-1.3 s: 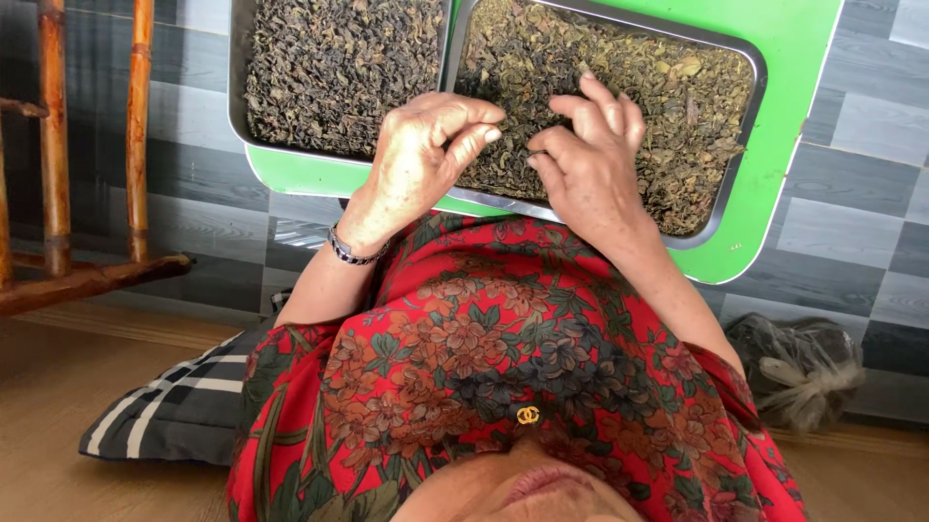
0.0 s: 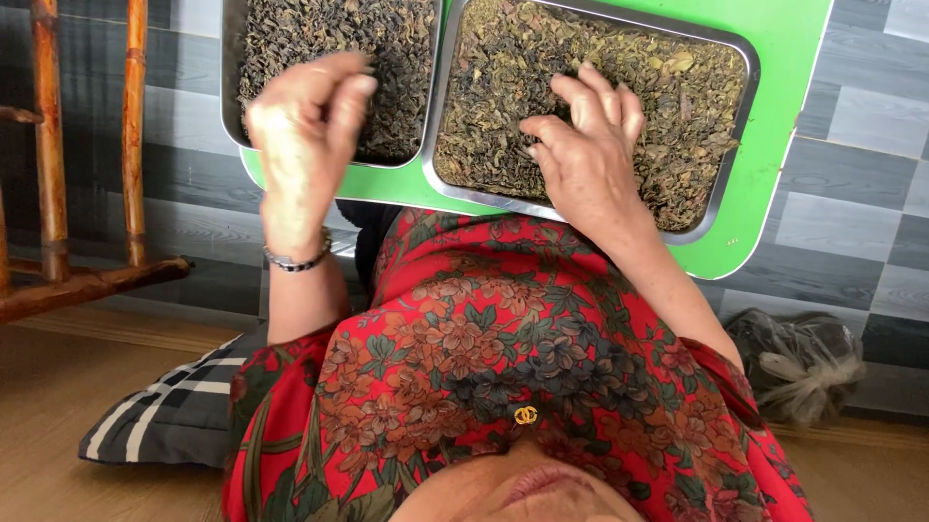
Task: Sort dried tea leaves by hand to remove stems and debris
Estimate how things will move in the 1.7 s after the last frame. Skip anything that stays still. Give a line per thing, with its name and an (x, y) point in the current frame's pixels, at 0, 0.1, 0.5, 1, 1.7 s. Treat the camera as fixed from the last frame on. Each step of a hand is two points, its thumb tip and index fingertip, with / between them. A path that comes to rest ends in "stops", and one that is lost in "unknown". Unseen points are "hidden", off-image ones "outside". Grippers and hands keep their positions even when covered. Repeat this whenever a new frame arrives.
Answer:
left hand: (368, 80)/(360, 59) (339, 76)/(314, 32) (475, 128)/(470, 103) (545, 141)/(534, 140) (543, 137)/(544, 128)
right hand: (533, 148)/(528, 130) (534, 151)/(529, 126) (561, 129)/(564, 127) (607, 133)/(609, 137) (611, 135)/(614, 137)

